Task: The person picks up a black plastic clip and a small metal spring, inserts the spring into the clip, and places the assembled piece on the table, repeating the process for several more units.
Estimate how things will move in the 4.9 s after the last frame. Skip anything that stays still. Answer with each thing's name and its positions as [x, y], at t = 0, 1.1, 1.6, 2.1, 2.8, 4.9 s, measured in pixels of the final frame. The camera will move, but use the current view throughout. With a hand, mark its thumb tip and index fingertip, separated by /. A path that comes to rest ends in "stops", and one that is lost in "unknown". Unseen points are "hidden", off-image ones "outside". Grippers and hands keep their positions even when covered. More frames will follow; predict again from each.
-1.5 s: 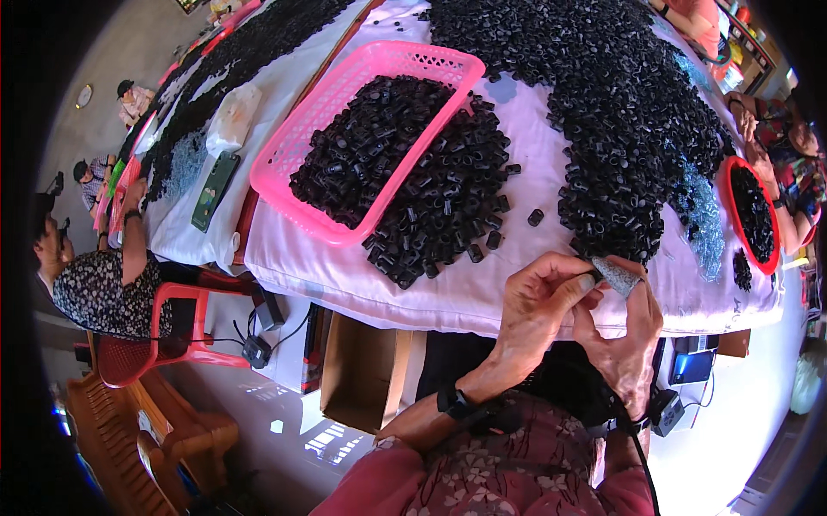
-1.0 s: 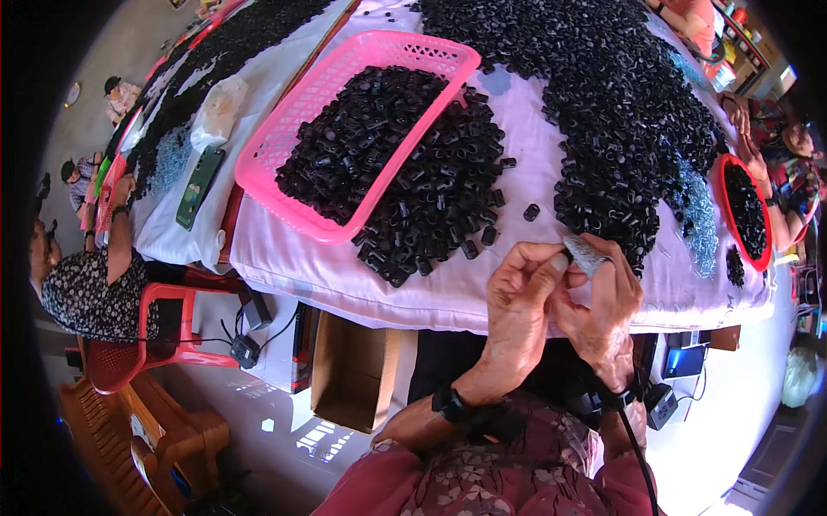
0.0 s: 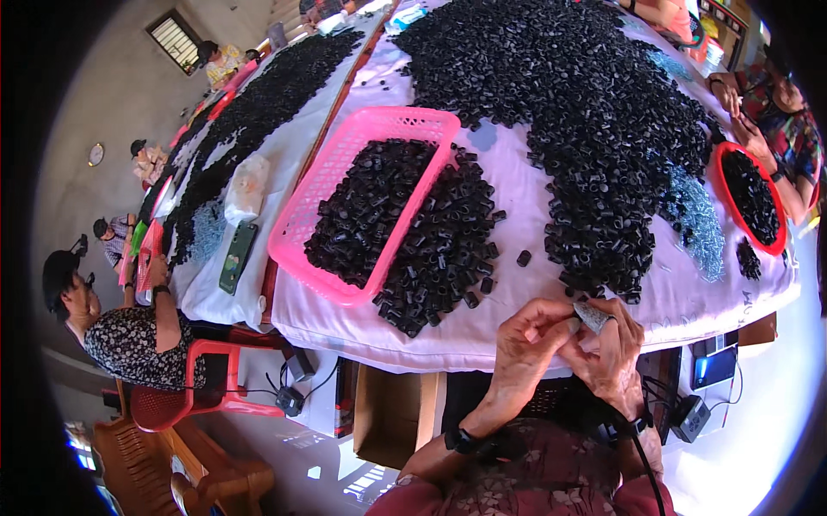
black plastic clip: [523, 258] hidden hidden hidden [544, 281] [526, 286]
left hand: [571, 323]/[572, 309] [506, 273]/[525, 255] [550, 292]/[559, 270] [552, 294]/[565, 273] [533, 290]/[548, 270] [515, 299]/[519, 277]
right hand: [566, 335]/[586, 314] [657, 289]/[652, 282] [651, 289]/[648, 285] [651, 293]/[648, 284] [675, 279]/[679, 274] [619, 302]/[621, 287]

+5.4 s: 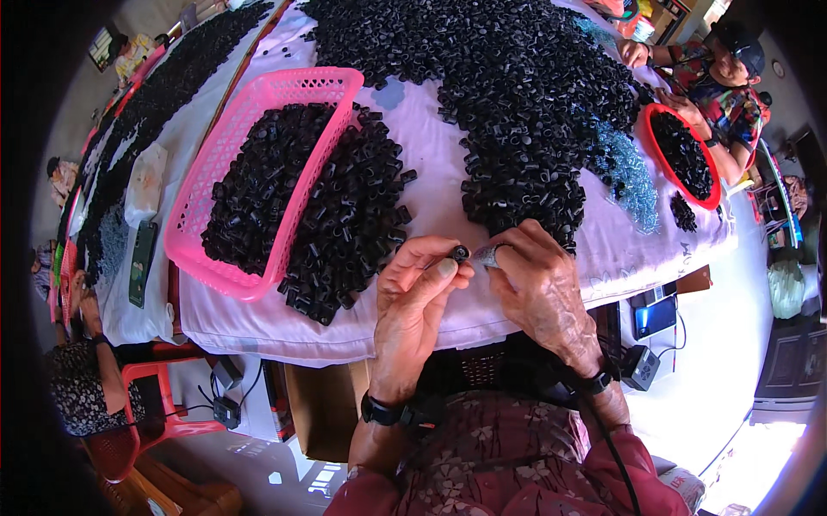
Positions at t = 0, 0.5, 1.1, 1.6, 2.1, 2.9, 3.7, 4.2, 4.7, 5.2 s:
black plastic clip: [459, 254] [459, 254] [486, 265] [484, 266] [500, 265] [499, 265] [505, 261] [501, 261] [500, 254] hidden
left hand: [444, 264]/[448, 243] [446, 265]/[452, 243] [476, 272]/[480, 259] [477, 276]/[480, 263] [484, 275]/[493, 264] [493, 273]/[496, 258] [497, 269]/[499, 250] [496, 266]/[499, 254] [489, 259]/[494, 254] [460, 266]/[461, 263]
right hand: [502, 268]/[506, 268] [499, 277]/[502, 256] [512, 279]/[513, 259] [510, 269]/[510, 256] [517, 267]/[517, 249] [517, 270]/[517, 253] [512, 263]/[523, 244] [514, 260]/[518, 241] [490, 281]/[514, 252] [456, 293]/[482, 271]

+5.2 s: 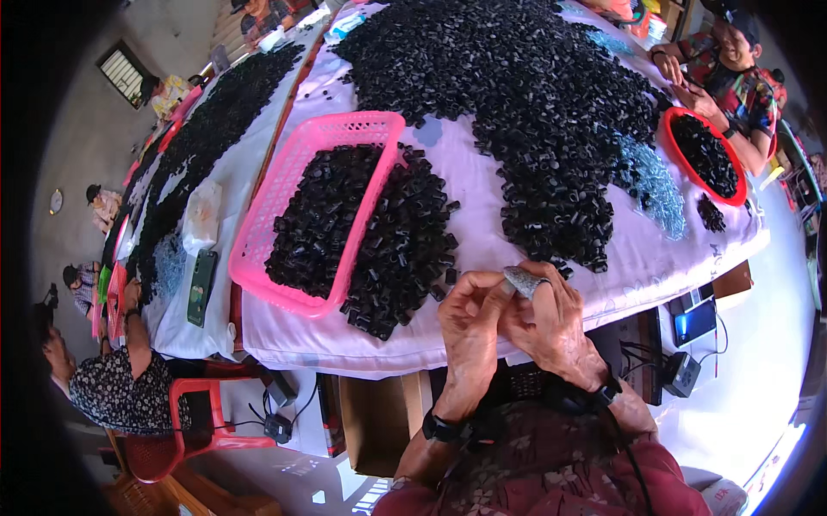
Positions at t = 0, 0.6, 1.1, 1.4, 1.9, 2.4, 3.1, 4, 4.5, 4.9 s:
black plastic clip: hidden hidden [529, 279] [470, 273] [486, 282] [467, 274] [471, 277] stops
left hand: [505, 285]/[506, 283] [382, 253]/[373, 231] [526, 289]/[529, 274] [472, 283]/[472, 265] [486, 290]/[486, 275] [467, 280]/[465, 266] [473, 283]/[470, 268] stops
right hand: [503, 310]/[524, 288] [611, 281]/[615, 279] [612, 288]/[612, 286] [592, 293]/[596, 286] [551, 276]/[539, 252] [545, 253]/[532, 233] [545, 250]/[525, 235] [533, 243]/[506, 226] [532, 252]/[527, 241] [538, 287]/[534, 271]

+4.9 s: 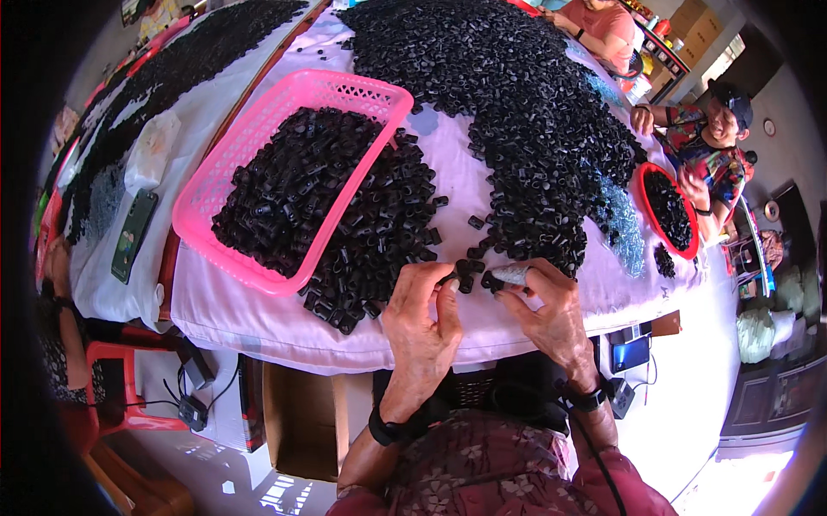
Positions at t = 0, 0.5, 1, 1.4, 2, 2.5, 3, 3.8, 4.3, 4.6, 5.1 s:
black plastic clip: [448, 277] [444, 278] [435, 277] [438, 276] [437, 276] [433, 275] [468, 291] [503, 309] [510, 310] [510, 316] [518, 318]
left hand: [448, 285]/[449, 267] [442, 285]/[446, 269] [429, 285]/[437, 269] [432, 284]/[438, 269] [431, 285]/[438, 269] [430, 282]/[433, 268] [464, 300]/[461, 278] [493, 315]/[492, 300] [497, 318]/[498, 303] [496, 323]/[495, 309] [508, 329]/[511, 311]
right hand: [509, 296]/[507, 279] [601, 278]/[604, 266] [627, 280]/[630, 276] [609, 265]/[611, 264] [606, 263]/[609, 263] [611, 278]/[614, 275] [615, 300]/[617, 296] [553, 305]/[557, 285] [527, 308]/[531, 287] [525, 323]/[527, 306] [532, 325]/[538, 313]

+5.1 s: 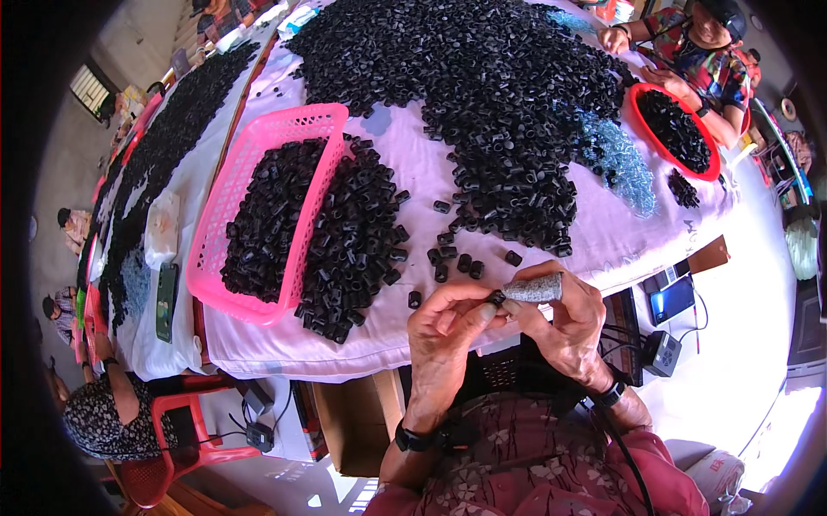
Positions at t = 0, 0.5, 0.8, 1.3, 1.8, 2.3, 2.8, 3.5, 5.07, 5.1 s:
black plastic clip: [496, 298] [471, 294] [448, 290] [444, 296] [445, 295] [453, 286] [492, 287] [498, 289] [491, 292] [491, 293]
small metal spring: hidden hidden hidden hidden hidden [501, 273] [521, 279] hidden hidden hidden
left hand: [489, 311]/[488, 293] [463, 307]/[460, 290] [440, 301]/[437, 284] [432, 306]/[433, 292] [436, 305]/[436, 291] [448, 298]/[446, 277] [482, 300]/[481, 275] [495, 302]/[491, 283] [480, 301]/[480, 291] [479, 300]/[480, 291]
right hand: [512, 304]/[516, 289] [539, 269]/[534, 253] [510, 220]/[505, 214] [497, 205]/[490, 193] [475, 221]/[469, 213] [505, 283]/[500, 256] [526, 296]/[525, 263] [517, 291]/[511, 273] [491, 315]/[502, 285] [491, 315]/[501, 286]

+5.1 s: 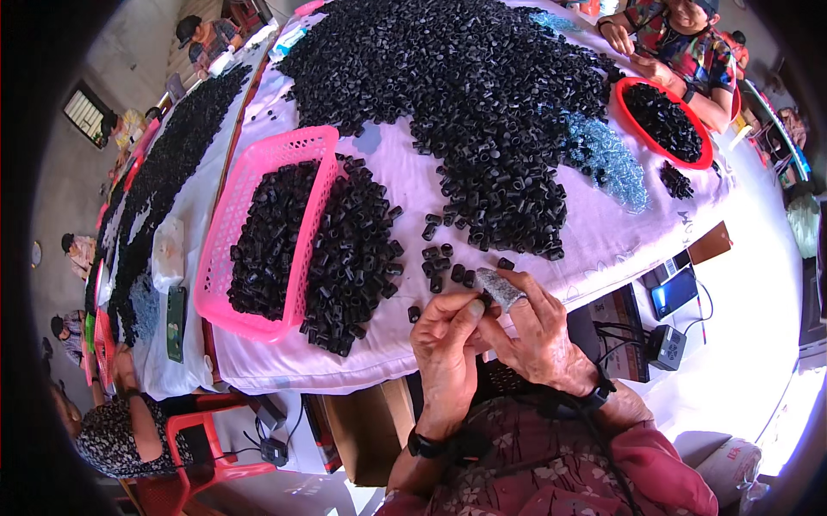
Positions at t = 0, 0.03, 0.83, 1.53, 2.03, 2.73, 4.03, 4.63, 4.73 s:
black plastic clip: hidden hidden hidden hidden hidden [441, 260] hidden [446, 277] [433, 280]
left hand: [473, 308]/[473, 299] [473, 308]/[473, 299] [436, 301]/[424, 285] [487, 294]/[495, 277] [392, 246]/[397, 226] [442, 274]/[442, 244] [417, 287]/[426, 261] [447, 287]/[446, 270] [434, 289]/[432, 273]
right hand: [486, 321]/[494, 291] [487, 321]/[493, 292] [516, 292]/[528, 275] [571, 247]/[565, 241] [561, 256]/[560, 252] [564, 259]/[559, 248] [562, 258]/[562, 251] [580, 256]/[576, 252] [624, 245]/[617, 234]

